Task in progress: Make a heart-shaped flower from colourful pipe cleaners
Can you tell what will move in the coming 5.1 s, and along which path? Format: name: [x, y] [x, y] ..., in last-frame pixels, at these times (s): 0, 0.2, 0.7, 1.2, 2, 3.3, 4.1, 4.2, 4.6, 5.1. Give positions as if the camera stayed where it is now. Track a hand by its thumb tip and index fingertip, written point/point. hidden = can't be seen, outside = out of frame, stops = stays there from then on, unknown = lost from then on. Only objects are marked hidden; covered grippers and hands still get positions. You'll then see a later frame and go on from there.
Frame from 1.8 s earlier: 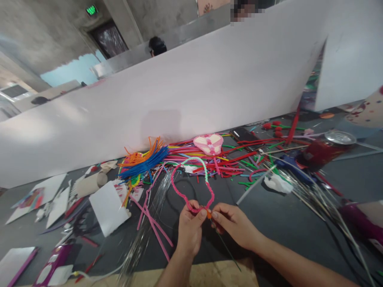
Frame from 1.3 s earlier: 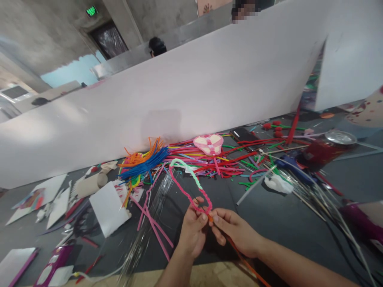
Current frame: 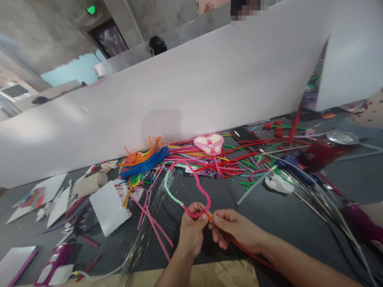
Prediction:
pink and mint pipe cleaner heart on a wire stem: [188, 190] [186, 190] [185, 186] [183, 185] [195, 184] [180, 189] [189, 187] [191, 186] [193, 186] [184, 185]
orange pipe cleaner: [235, 242] [236, 252] [212, 210] [212, 214] [237, 250] [214, 215] [237, 250] [235, 251] [212, 217] [215, 215]
left hand: [209, 215]/[205, 212] [209, 218]/[205, 214] [210, 212]/[203, 204] [206, 208]/[204, 204] [208, 215]/[205, 209] [206, 210]/[207, 217] [209, 215]/[208, 217] [209, 217]/[209, 217] [210, 214]/[210, 214] [208, 210]/[206, 215]
right hand: [213, 215]/[212, 229] [213, 216]/[213, 231] [217, 213]/[216, 218] [215, 215]/[214, 217] [212, 220]/[211, 229] [216, 215]/[212, 218] [212, 217]/[213, 230] [212, 219]/[213, 233] [212, 218]/[216, 229] [214, 217]/[214, 221]

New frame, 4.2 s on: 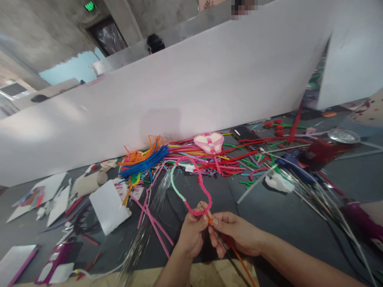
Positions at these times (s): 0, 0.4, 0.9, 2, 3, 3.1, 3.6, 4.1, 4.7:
pink and mint pipe cleaner heart on a wire stem: [191, 185] [192, 185] [184, 184] [191, 182] [187, 179] [185, 186] [182, 185] [192, 183] [186, 181]
orange pipe cleaner: [235, 250] [212, 216] [215, 214] [236, 244] [211, 210] [211, 210] [211, 212] [233, 247] [212, 216]
left hand: [209, 216]/[209, 216] [210, 213]/[210, 213] [208, 209]/[206, 214] [207, 210]/[209, 214] [207, 210]/[205, 208] [208, 209]/[205, 209] [206, 207]/[208, 210] [209, 213]/[209, 216] [207, 209]/[207, 212]
right hand: [212, 218]/[213, 232] [212, 217]/[216, 228] [214, 216]/[214, 220] [211, 215]/[215, 222] [216, 213]/[214, 221] [217, 214]/[213, 219] [214, 215]/[211, 221] [211, 217]/[209, 230] [212, 218]/[212, 225]

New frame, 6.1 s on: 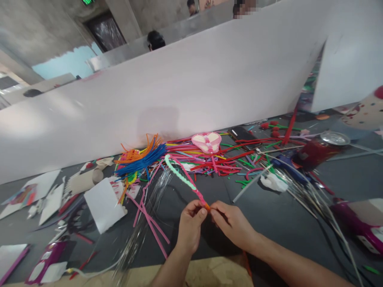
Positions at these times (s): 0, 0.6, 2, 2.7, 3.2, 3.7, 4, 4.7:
pink and mint pipe cleaner heart on a wire stem: [186, 179] [183, 182] [183, 177] [186, 177] [178, 183] [176, 182] [183, 179] [185, 177]
orange pipe cleaner: [208, 208] [206, 214] [208, 215] [205, 213] [230, 240] [205, 210] [205, 211] [204, 213]

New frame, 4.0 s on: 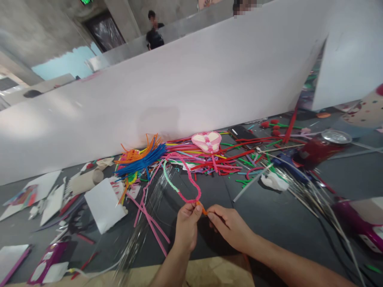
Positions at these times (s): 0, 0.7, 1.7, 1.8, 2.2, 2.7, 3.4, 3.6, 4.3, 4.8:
pink and mint pipe cleaner heart on a wire stem: [183, 179] [185, 177] [180, 181] [180, 181] [178, 181] [179, 181] [185, 177] [189, 173] [181, 179] [180, 180]

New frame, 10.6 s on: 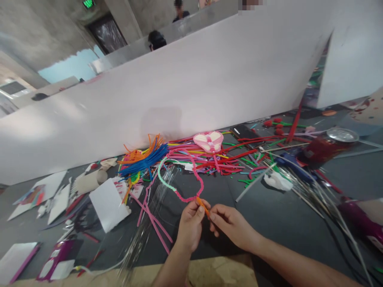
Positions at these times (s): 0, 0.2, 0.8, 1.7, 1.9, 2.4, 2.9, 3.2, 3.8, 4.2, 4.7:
pink and mint pipe cleaner heart on a wire stem: [181, 176] [180, 178] [181, 178] [183, 175] [186, 175] [180, 175] [170, 178] [177, 176] [184, 174] [188, 168] [180, 174]
left hand: [204, 207]/[205, 207] [207, 208]/[204, 207] [204, 207]/[205, 212] [205, 206]/[204, 208] [205, 206]/[205, 210] [205, 206]/[207, 211] [203, 205]/[201, 205] [203, 205]/[202, 205] [203, 206]/[204, 197] [209, 208]/[205, 208] [206, 206]/[204, 214]

